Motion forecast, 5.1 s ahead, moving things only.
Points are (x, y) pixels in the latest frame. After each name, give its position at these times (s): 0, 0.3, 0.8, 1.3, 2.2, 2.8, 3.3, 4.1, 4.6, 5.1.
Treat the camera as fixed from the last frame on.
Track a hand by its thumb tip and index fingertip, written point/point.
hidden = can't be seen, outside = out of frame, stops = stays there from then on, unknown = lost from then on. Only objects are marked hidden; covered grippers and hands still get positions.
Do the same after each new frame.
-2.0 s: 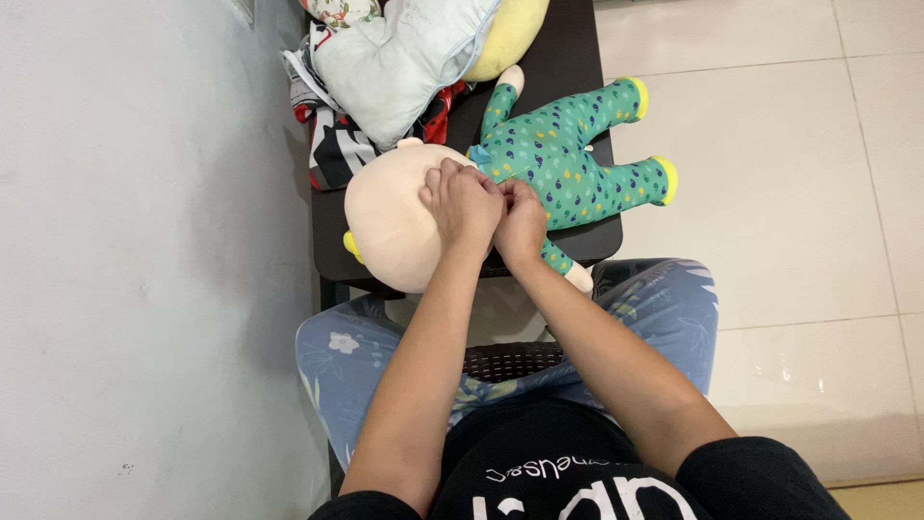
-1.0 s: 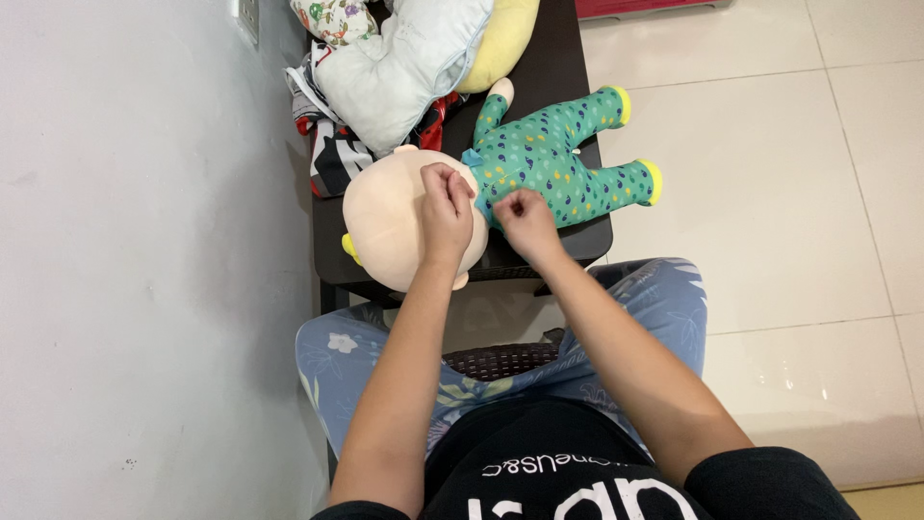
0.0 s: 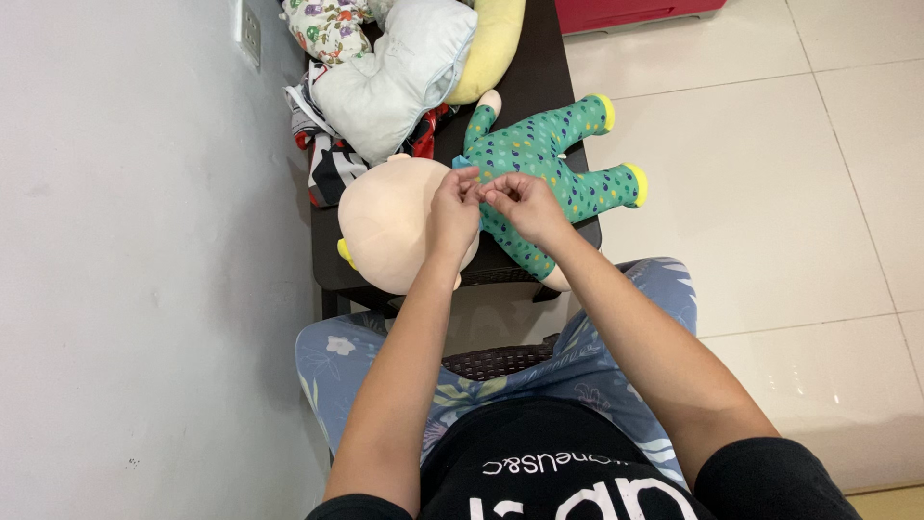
plush baby doll in green pajamas: (484, 188) (484, 188) (484, 188) (484, 188) (484, 188) (484, 188) (484, 188) (484, 188) (491, 167) (486, 166)
sewing needle with thread: (481, 192) (484, 204) (479, 194) (476, 160) (457, 155) (472, 160) (487, 244) (493, 211) (491, 202) (489, 203)
left hand: (475, 193)/(476, 173) (477, 186)/(481, 172) (472, 176)/(472, 172) (453, 114)/(458, 111) (434, 154)/(440, 153) (438, 166)/(440, 163) (454, 211)/(456, 206) (470, 205)/(468, 199) (475, 185)/(470, 186) (475, 185)/(469, 187)
right hand: (486, 195)/(483, 195) (491, 210)/(491, 209) (488, 199)/(486, 200) (487, 175)/(482, 161) (466, 147)/(463, 152) (479, 154)/(477, 160) (499, 246)/(494, 248) (498, 212)/(503, 213) (494, 203)/(500, 203) (494, 202)/(500, 203)

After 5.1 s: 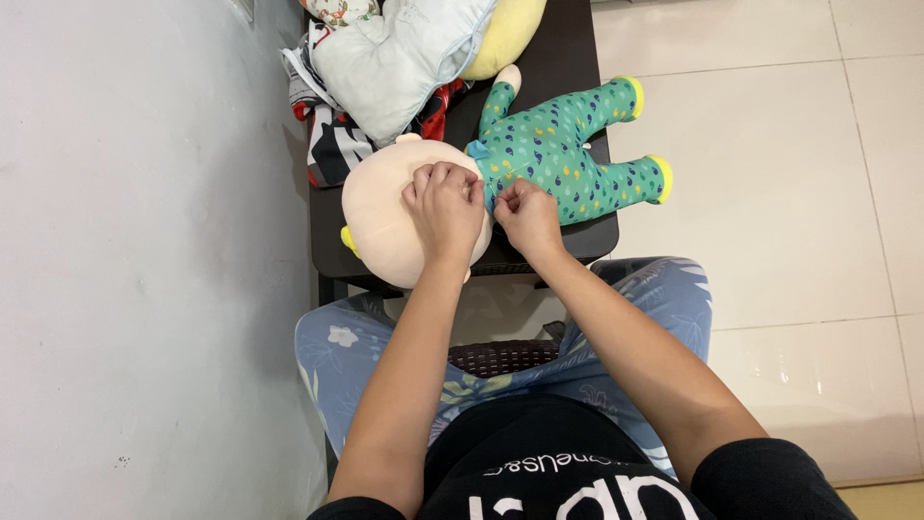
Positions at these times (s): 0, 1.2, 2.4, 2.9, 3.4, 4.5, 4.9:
sewing needle with thread: (492, 201) (494, 196) (496, 196) (494, 196) (497, 189) (445, 196) (443, 185)
left hand: (479, 185)/(473, 186) (479, 183)/(473, 186) (481, 188)/(477, 192) (483, 192)/(479, 195) (478, 182)/(471, 186) (409, 156)/(412, 159) (418, 156)/(420, 161)

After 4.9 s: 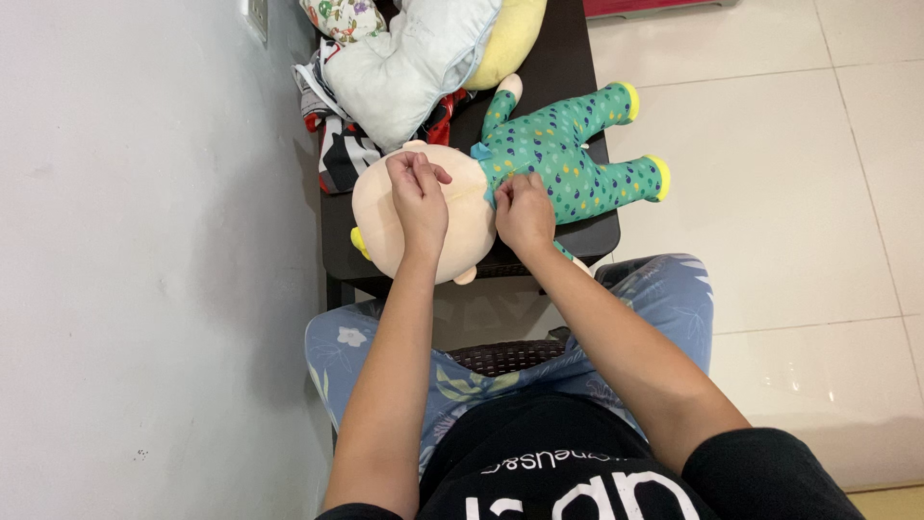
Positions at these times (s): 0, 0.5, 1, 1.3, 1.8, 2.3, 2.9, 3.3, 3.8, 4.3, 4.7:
sewing needle with thread: (446, 182) (446, 171) (442, 159) (446, 153) (483, 184) (495, 175) (469, 148) (454, 105) (478, 167) (482, 204) (501, 234)
left hand: (422, 155)/(424, 159) (443, 170)/(438, 153) (438, 156)/(436, 140) (443, 150)/(447, 142) (478, 185)/(479, 180) (490, 178)/(500, 173) (458, 142)/(466, 140) (438, 98)/(452, 99) (456, 126)/(469, 122) (455, 141)/(467, 140) (482, 217)/(490, 217)
right hand: (500, 196)/(506, 196) (509, 176)/(510, 183) (508, 197)/(511, 182) (512, 218)/(510, 195) (521, 230)/(515, 192) (516, 236)/(510, 199) (510, 245)/(510, 214) (491, 179)/(483, 165) (483, 137)/(478, 149) (493, 190)/(487, 198) (513, 238)/(506, 229)

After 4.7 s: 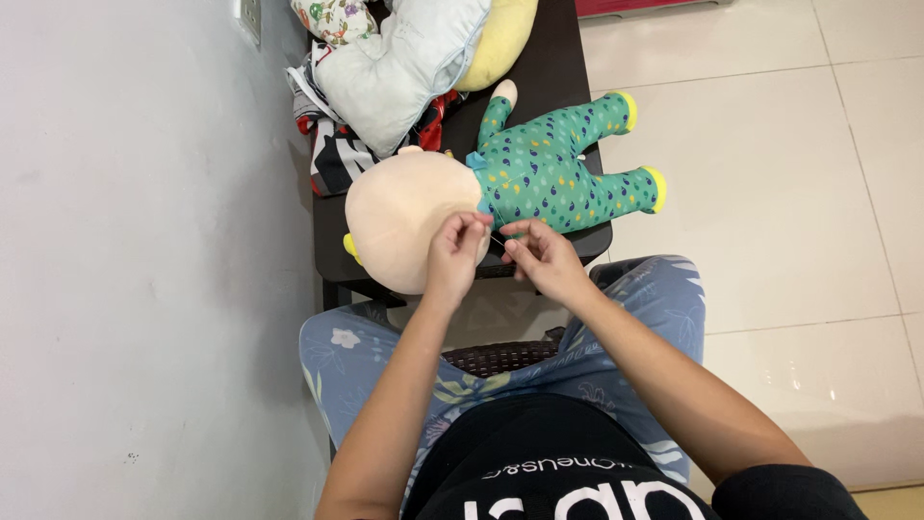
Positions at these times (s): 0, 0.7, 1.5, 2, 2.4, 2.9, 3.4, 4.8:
sewing needle with thread: (497, 240) (498, 232) (492, 209) stops
left hand: (478, 222)/(486, 223) (488, 225)/(485, 223) (478, 202)/(477, 195) (477, 201)/(476, 195) (477, 201)/(476, 194) (477, 201)/(476, 194) (478, 201)/(477, 195) (477, 186)/(475, 189)
right hand: (509, 244)/(503, 235) (503, 232)/(509, 234) (498, 210)/(502, 207) (499, 208)/(502, 206) (499, 209)/(502, 206) (498, 208)/(500, 204) (497, 208)/(500, 204) (489, 198)/(490, 198)

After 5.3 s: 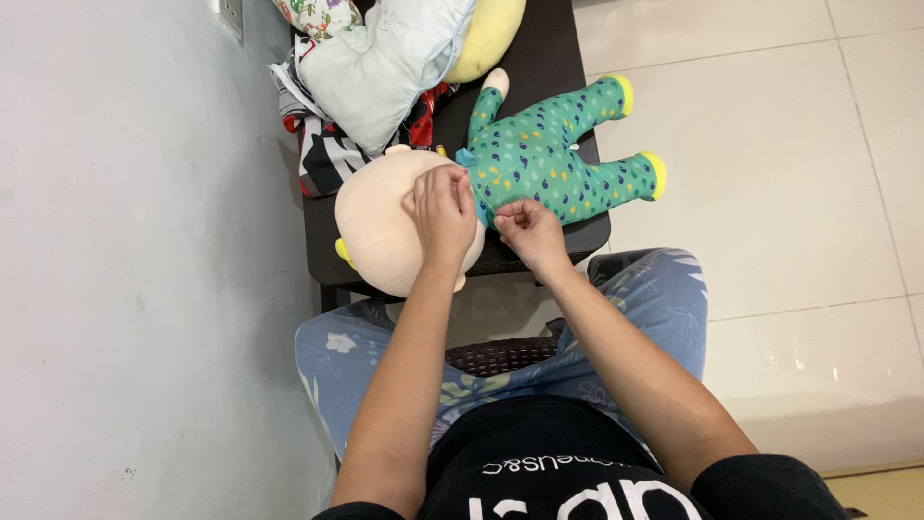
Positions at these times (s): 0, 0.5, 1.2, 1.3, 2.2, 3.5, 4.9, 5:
plush baby doll in green pajamas: (489, 179) (483, 197) stops
left hand: (466, 180)/(463, 178) (448, 170)/(446, 172) (458, 204)/(463, 185) (458, 207)/(461, 183) (473, 186)/(470, 189) (475, 196)/(469, 181) (444, 179)/(445, 175) (449, 180)/(449, 179)
right hand: (497, 220)/(500, 217) (495, 246)/(495, 224) (500, 242)/(504, 194) (496, 245)/(501, 193) (492, 262)/(493, 214) (517, 240)/(499, 207) (468, 232)/(475, 182) (468, 212)/(472, 173)

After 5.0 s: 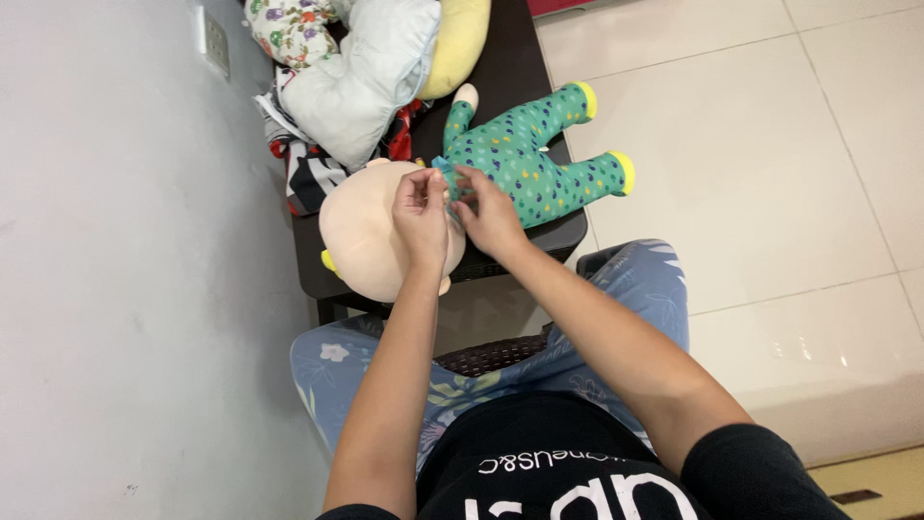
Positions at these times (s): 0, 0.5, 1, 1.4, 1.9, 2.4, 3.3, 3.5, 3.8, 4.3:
sewing needle with thread: (443, 179) (449, 183) (454, 177) (450, 175) (455, 185) (449, 178) (424, 90) (425, 90) (436, 76) (484, 69)
left hand: (437, 176)/(438, 176) (442, 174)/(441, 174) (451, 177)/(450, 178) (446, 174)/(445, 173) (452, 180)/(452, 182) (456, 184)/(453, 187) (461, 184)/(469, 182) (459, 185)/(467, 181) (463, 195)/(469, 192) (451, 192)/(456, 181)
right hand: (457, 206)/(458, 169) (454, 194)/(460, 187) (454, 185)/(458, 182) (453, 198)/(453, 176) (456, 193)/(463, 183) (452, 177)/(455, 177) (424, 84)/(428, 90) (429, 86)/(428, 88) (434, 71)/(438, 82) (487, 65)/(488, 72)

